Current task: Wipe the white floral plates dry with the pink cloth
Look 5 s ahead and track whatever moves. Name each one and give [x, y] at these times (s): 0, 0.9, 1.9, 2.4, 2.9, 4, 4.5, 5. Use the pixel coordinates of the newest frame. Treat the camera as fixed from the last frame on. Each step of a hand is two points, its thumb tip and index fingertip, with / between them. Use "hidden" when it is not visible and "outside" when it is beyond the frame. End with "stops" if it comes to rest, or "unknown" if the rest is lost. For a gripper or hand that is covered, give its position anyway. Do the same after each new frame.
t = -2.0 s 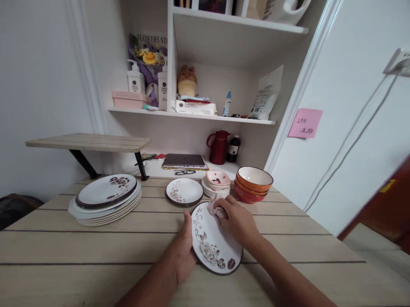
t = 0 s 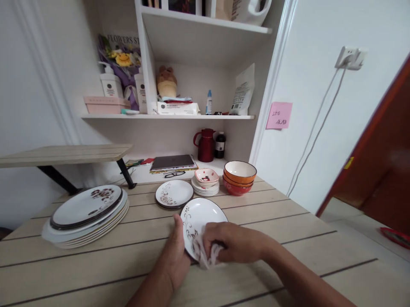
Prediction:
pale pink cloth: [207, 252] [190, 221] [192, 233] [217, 223] [189, 217] [204, 207] [205, 248] [212, 212]
right hand: [221, 258]/[209, 258] [200, 230]/[186, 229] [203, 238]/[190, 234] [227, 229]/[217, 225] [203, 228]/[190, 224] [214, 215]/[205, 211] [214, 256]/[200, 251] [220, 219]/[211, 213]

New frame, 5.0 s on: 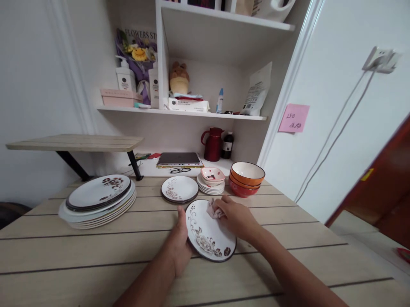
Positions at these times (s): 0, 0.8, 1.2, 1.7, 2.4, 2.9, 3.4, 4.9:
white floral plate: [210, 230] [209, 230] [209, 229] [209, 229] [208, 228] [207, 230] [207, 228] [215, 218]
pale pink cloth: [216, 210] [202, 202] [213, 247] [212, 208] [203, 207] [208, 243] [217, 217] hidden
left hand: [186, 207]/[203, 210] [189, 206]/[205, 209] [186, 208]/[205, 212] [185, 206]/[204, 211] [187, 207]/[202, 210] [188, 208]/[204, 211] [186, 208]/[200, 211] [198, 214]/[187, 201]
right hand: [223, 217]/[214, 210] [211, 211]/[204, 207] [225, 254]/[213, 249] [220, 214]/[213, 211] [212, 215]/[204, 211] [219, 250]/[207, 247] [225, 221]/[217, 219] [231, 202]/[231, 199]

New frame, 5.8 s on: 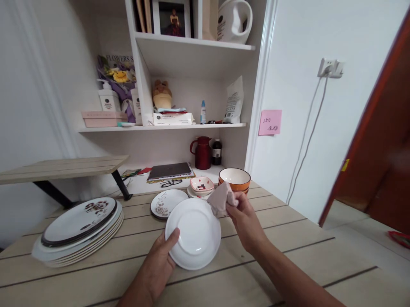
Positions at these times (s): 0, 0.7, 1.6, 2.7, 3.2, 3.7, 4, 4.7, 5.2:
white floral plate: [193, 234] [203, 238] [207, 238] [192, 241] [203, 250] [203, 247] [200, 251] [205, 248] [204, 249]
pale pink cloth: [221, 198] [216, 209] [200, 235] [203, 239] [218, 221] [186, 259] [229, 267] [210, 218] [217, 228]
left hand: [181, 229]/[185, 221] [200, 238]/[197, 223] [201, 241]/[206, 232] [181, 231]/[184, 223] [187, 234]/[193, 230] [180, 230]/[197, 230] [181, 233]/[194, 235] [189, 231]/[195, 228] [187, 231]/[194, 229]
right hand: [225, 205]/[230, 202] [222, 211]/[212, 197] [203, 234]/[187, 225] [210, 245]/[189, 236] [223, 224]/[208, 218] [192, 266]/[175, 273] [234, 273]/[221, 287] [208, 208]/[202, 209] [221, 241]/[207, 210]

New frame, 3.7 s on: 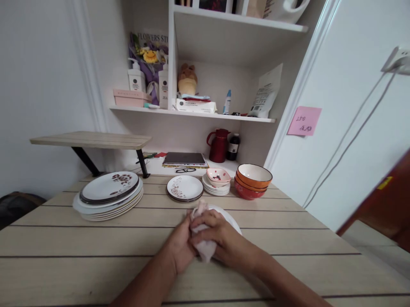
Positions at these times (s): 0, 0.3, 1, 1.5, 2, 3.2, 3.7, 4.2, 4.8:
white floral plate: [217, 230] [213, 234] [219, 231] [217, 232] [223, 233] [214, 226] [217, 223] [219, 229] [229, 224]
pale pink cloth: [203, 236] [244, 252] [224, 206] [234, 216] [237, 202] [235, 235] [203, 238] [237, 204] hidden
left hand: [195, 211]/[211, 215] [196, 214]/[208, 218] [206, 214]/[209, 212] [203, 213]/[208, 214] [208, 214]/[213, 214] [201, 214]/[205, 212] [204, 214]/[209, 215] [206, 214]/[213, 214] [223, 246]/[240, 237]
right hand: [208, 244]/[192, 246] [250, 258]/[236, 267] [224, 197]/[217, 197] [238, 229]/[224, 198] [239, 209]/[233, 195] [238, 237]/[237, 235] [210, 243]/[200, 234] [240, 205]/[236, 200] [247, 191]/[232, 200]

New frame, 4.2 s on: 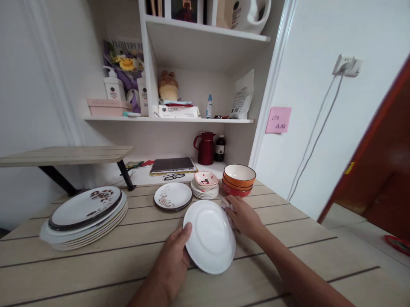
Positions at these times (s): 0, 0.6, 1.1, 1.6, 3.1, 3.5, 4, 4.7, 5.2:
white floral plate: [209, 236] [218, 230] [215, 220] [203, 239] [198, 235] [199, 232] [201, 233] [197, 230] [198, 232]
pale pink cloth: [225, 207] hidden hidden [221, 205] [182, 218] [201, 207] [177, 222] [206, 240] [204, 219]
left hand: [193, 223]/[202, 221] [212, 255]/[228, 243] [183, 213]/[171, 200] [192, 224]/[193, 218] [182, 217]/[190, 214] [192, 231]/[188, 216] [196, 238]/[189, 217] [191, 224]/[191, 216] [185, 219]/[188, 217]
right hand: [228, 208]/[225, 203] [233, 193]/[220, 204] [224, 210]/[216, 196] [217, 208]/[212, 201] [190, 216]/[180, 211] [208, 213]/[200, 206] [183, 229]/[176, 222] [214, 250]/[205, 244] [209, 212]/[203, 208]

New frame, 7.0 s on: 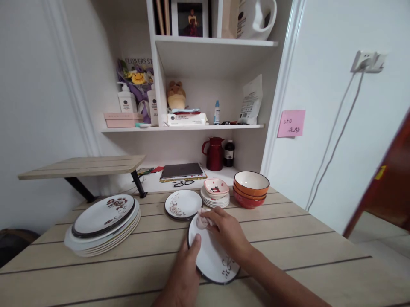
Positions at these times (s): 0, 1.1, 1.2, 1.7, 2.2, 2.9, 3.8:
pale pink cloth: [204, 219] [206, 218] [198, 223] [223, 264] [217, 222] [208, 217] [216, 233]
left hand: [201, 232]/[198, 223] [192, 230]/[201, 225] [191, 231]/[200, 226] [189, 230]/[202, 227] [196, 228]/[201, 225] stops
right hand: [211, 225]/[200, 216] [213, 220]/[204, 212] [206, 227]/[195, 221] [229, 265]/[214, 262] [222, 223]/[215, 219] [214, 220]/[203, 212] [229, 237]/[206, 222]

